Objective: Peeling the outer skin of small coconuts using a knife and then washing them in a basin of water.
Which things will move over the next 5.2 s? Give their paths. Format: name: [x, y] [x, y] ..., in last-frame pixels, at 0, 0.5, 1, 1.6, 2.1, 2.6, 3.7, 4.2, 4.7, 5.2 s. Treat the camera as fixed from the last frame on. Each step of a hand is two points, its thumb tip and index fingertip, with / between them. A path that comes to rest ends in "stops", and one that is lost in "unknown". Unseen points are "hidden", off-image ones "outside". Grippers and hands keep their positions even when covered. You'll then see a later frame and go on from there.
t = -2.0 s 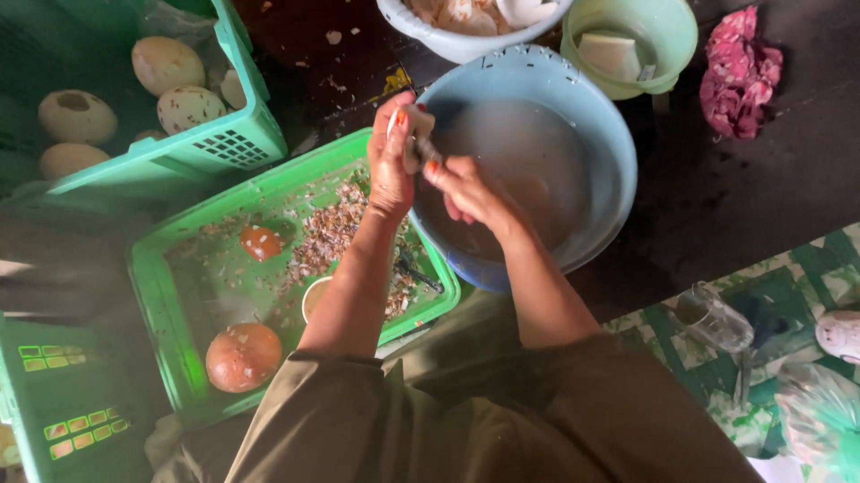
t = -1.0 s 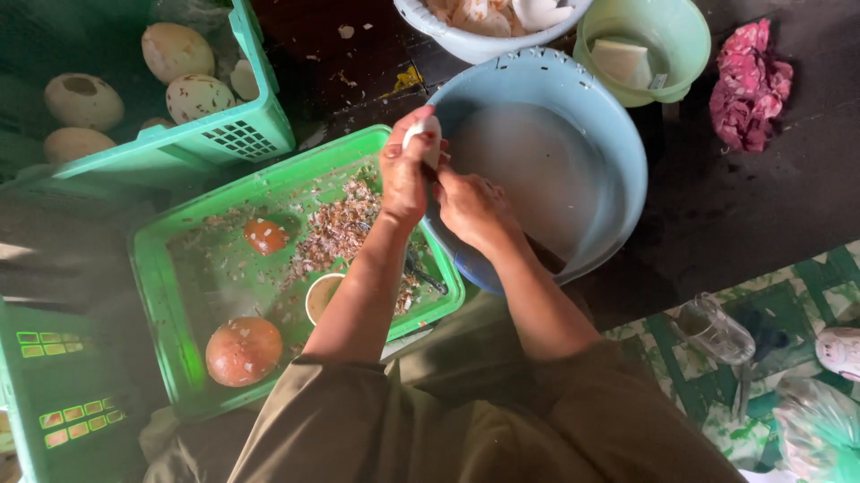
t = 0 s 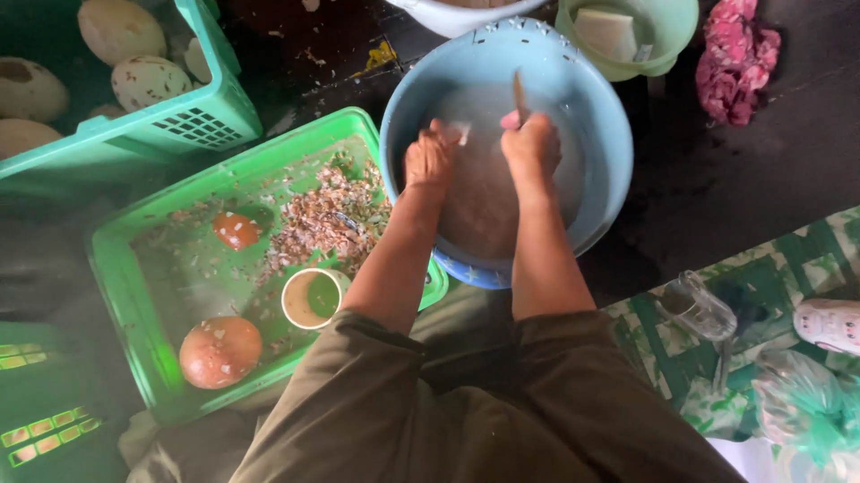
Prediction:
knife with dark handle: [523, 118] [527, 104] [557, 94] [603, 125] [576, 128] [566, 133] [448, 187] [502, 155] [502, 181] [451, 211]
white peeled coconut piece: [457, 134] [492, 130] hidden hidden hidden hidden hidden hidden hidden hidden
white peeled coconut piece: hidden hidden hidden hidden hidden [508, 123] [390, 114] [411, 86] hidden hidden
left hand: [451, 135]/[437, 130] [470, 156]/[460, 145] [498, 202]/[528, 191] [514, 176]/[527, 165] [514, 161]/[518, 148] [488, 129]/[497, 113] [365, 78]/[393, 81] [387, 42]/[403, 48] [219, 175]/[209, 166] [258, 222]/[217, 232]
right hand: [506, 122]/[508, 129] [505, 115]/[510, 119] [538, 101]/[548, 104] [596, 100]/[595, 97] [572, 104]/[571, 103] [552, 113]/[551, 108] [414, 160]/[416, 164] [482, 145]/[482, 157] [501, 172]/[505, 167] [374, 233]/[367, 218]

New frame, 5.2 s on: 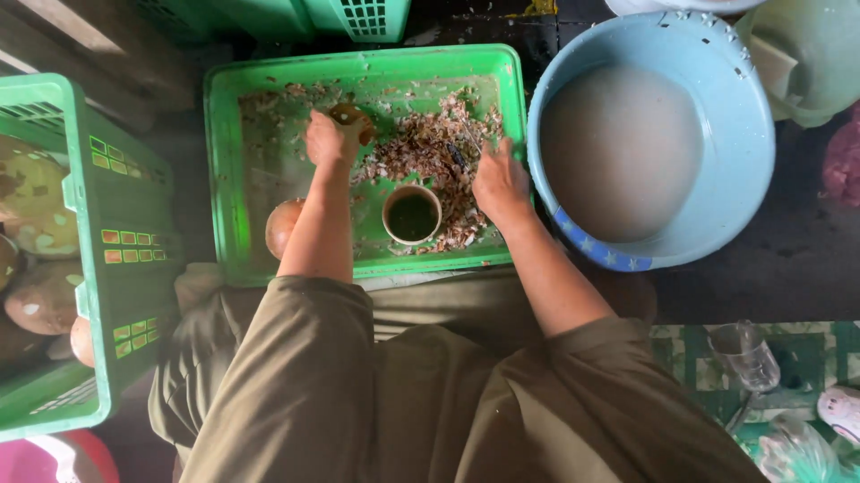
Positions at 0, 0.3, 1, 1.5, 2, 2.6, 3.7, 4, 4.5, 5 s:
knife with dark handle: [616, 165] [583, 172] [488, 191] [488, 191] [488, 191] [488, 191] [488, 191] [488, 191] [488, 191] [486, 153]
small coconut piece: [349, 123] [336, 118] [365, 187] [470, 182] [466, 162] hidden [599, 138] [588, 123] [405, 167] [373, 151]
small brown coconut piece: hidden hidden hidden hidden hidden [422, 190] [406, 199] [385, 199] [373, 208] [377, 220]
round brown coconut: [288, 228] [288, 228] [288, 228] [307, 220] [409, 211] [442, 219] [383, 262] stops
left hand: [365, 121]/[323, 116] [347, 120]/[319, 103] [369, 193]/[352, 172] [344, 245]/[314, 180] [442, 238]/[401, 166] [445, 213]/[409, 163] [434, 209]/[400, 163] [420, 213]/[385, 164] [417, 184]/[399, 137] [384, 162]/[373, 131]
right hand: [485, 169]/[483, 152] [485, 158]/[475, 145] [453, 168]/[444, 151] [471, 183]/[469, 140] [480, 168]/[486, 125] [602, 91]/[605, 85] [588, 158]/[602, 128] [589, 129]/[594, 116] [423, 159]/[416, 129] [484, 162]/[490, 131]

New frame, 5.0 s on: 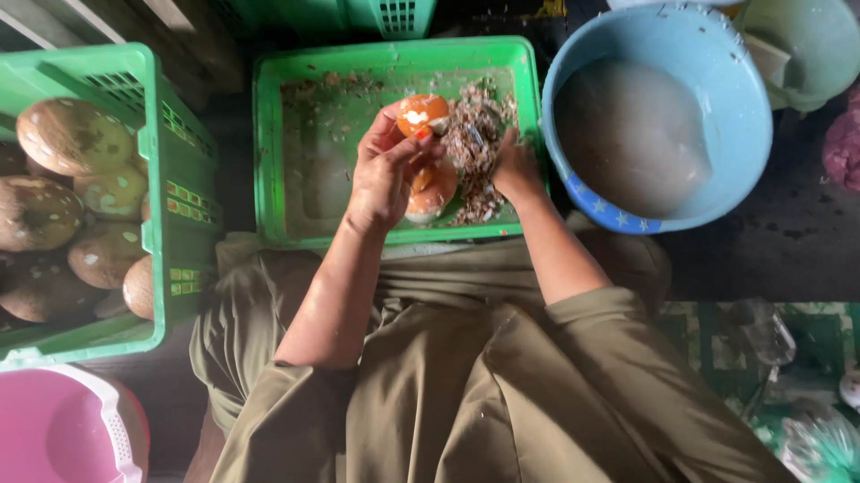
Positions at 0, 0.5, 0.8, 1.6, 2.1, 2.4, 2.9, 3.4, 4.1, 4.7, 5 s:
knife with dark handle: [508, 154] [498, 142] [508, 132] [496, 150] [506, 166] [505, 153] [481, 152] [490, 141] [486, 142] [488, 155] [491, 140]
small coconut piece: [423, 117] [423, 84] [423, 80] [424, 90] [422, 81] [437, 99] [448, 118] [455, 128] [452, 133] [447, 124] [453, 138]
left hand: [428, 134]/[420, 106] [418, 48]/[426, 46] [392, 35]/[441, 45] [395, 38]/[442, 73] [422, 100]/[410, 62] [440, 117]/[424, 72] [458, 138]/[452, 110] [468, 143]/[458, 109] [467, 156]/[456, 115] [453, 139]/[442, 109] [462, 146]/[455, 117]
right hand: [506, 162]/[512, 135] [479, 136]/[469, 115] [472, 104]/[462, 104] [456, 127]/[453, 120] [499, 149]/[497, 135] [491, 117]/[492, 101] [450, 141]/[459, 107] [463, 128]/[464, 126] [467, 123]/[465, 136] [450, 139]/[460, 115] [460, 129]/[465, 135]

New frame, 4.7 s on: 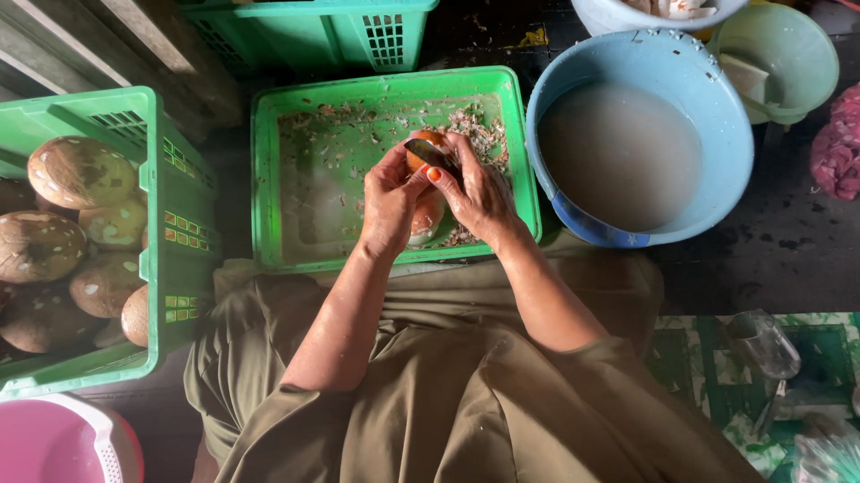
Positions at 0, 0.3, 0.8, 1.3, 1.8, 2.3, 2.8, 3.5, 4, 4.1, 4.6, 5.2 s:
knife with dark handle: [464, 177] [468, 163] [464, 177] [462, 172] [476, 174] [457, 189] [462, 178] [460, 181] [475, 179] [474, 178] [476, 202] [460, 183]
left hand: [432, 164]/[421, 136] [441, 170]/[433, 144] [431, 171]/[428, 130] [433, 172]/[439, 156] [423, 157]/[422, 130] [420, 163]/[419, 136] [422, 169]/[428, 138] [426, 159]/[415, 125] [434, 169]/[431, 132] [432, 170]/[429, 130] [433, 168]/[422, 129] [424, 175]/[414, 121]
right hand: [427, 164]/[437, 141] [438, 154]/[445, 159] [426, 172]/[434, 116] [431, 172]/[435, 153] [457, 160]/[445, 135] [422, 185]/[429, 146] [438, 171]/[439, 162] [429, 179]/[433, 149] [445, 160]/[443, 166] [444, 161]/[442, 166] [446, 155]/[441, 161] [425, 182]/[439, 115]

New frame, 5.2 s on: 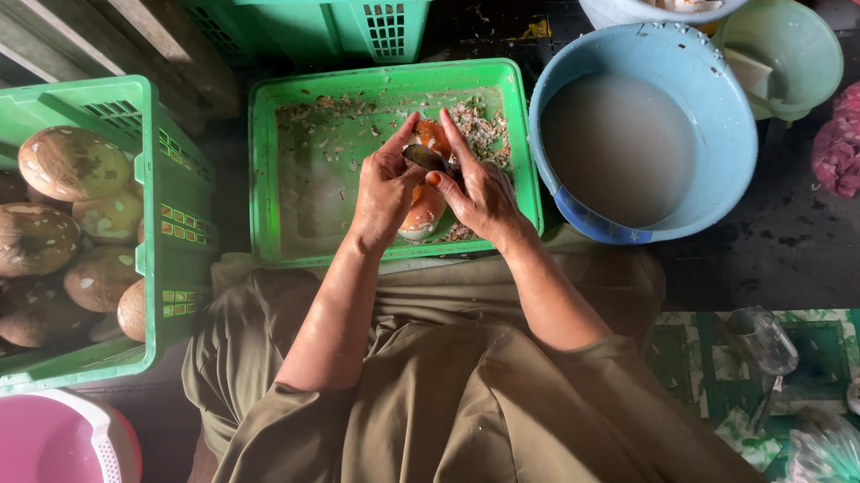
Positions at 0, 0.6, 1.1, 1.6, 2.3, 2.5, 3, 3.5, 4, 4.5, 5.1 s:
knife with dark handle: [462, 177] [466, 177] [469, 168] [465, 179] [489, 178] [472, 173] [466, 183] [464, 179] [467, 175] [469, 175] [472, 162]
small coconut piece: [430, 141] [437, 147] [435, 161] [437, 151] [440, 162] [432, 164] [437, 154] [438, 151] [440, 156] [443, 160] [443, 169]
left hand: [426, 169]/[416, 114] [441, 167]/[434, 129] [442, 172]/[437, 136] [439, 168]/[435, 131] [442, 180]/[445, 136] [439, 184]/[441, 146] [445, 182]/[437, 138] [434, 181]/[441, 148] [446, 172]/[437, 153] [449, 171]/[441, 154] [454, 180]/[455, 156]
right hand: [427, 176]/[442, 109] [437, 172]/[443, 141] [439, 162]/[444, 150] [433, 173]/[441, 152] [472, 145]/[456, 150] [449, 161]/[446, 166] [432, 176]/[441, 134] [431, 174]/[447, 147] [444, 159]/[448, 140] [444, 162]/[452, 153] [443, 152]/[452, 150]

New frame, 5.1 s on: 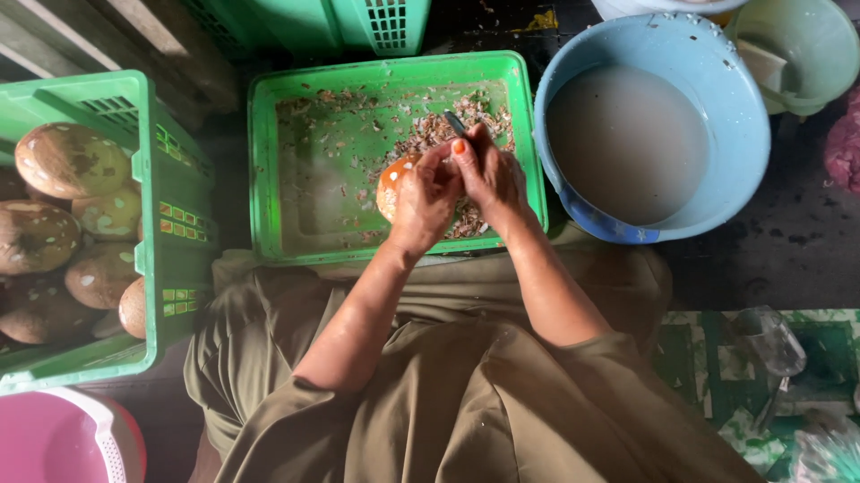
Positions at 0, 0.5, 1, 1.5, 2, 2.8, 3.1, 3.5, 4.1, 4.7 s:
knife with dark handle: [477, 156] [494, 180] [477, 171] [491, 174] [470, 178] [477, 172] [477, 168] [478, 176] [530, 173] [618, 160]
small coconut piece: [447, 164] [454, 155] [439, 159] [449, 164] [432, 152] [444, 157] [449, 168] [439, 169] [477, 139] hidden
left hand: [458, 175]/[460, 150] [452, 165]/[454, 137] [436, 165]/[446, 148] [442, 163]/[447, 151] [422, 166]/[431, 141] [436, 160]/[444, 144] [444, 172]/[451, 159] [433, 164]/[443, 154] [466, 140]/[467, 123] outside
right hand: [447, 146]/[456, 144] [477, 134]/[469, 132] [437, 167]/[451, 153] [466, 145]/[464, 158] [433, 179]/[445, 153] [460, 163]/[456, 157] [455, 157]/[465, 173] [448, 170]/[458, 176] [577, 116]/[520, 132] [684, 125]/[633, 121]

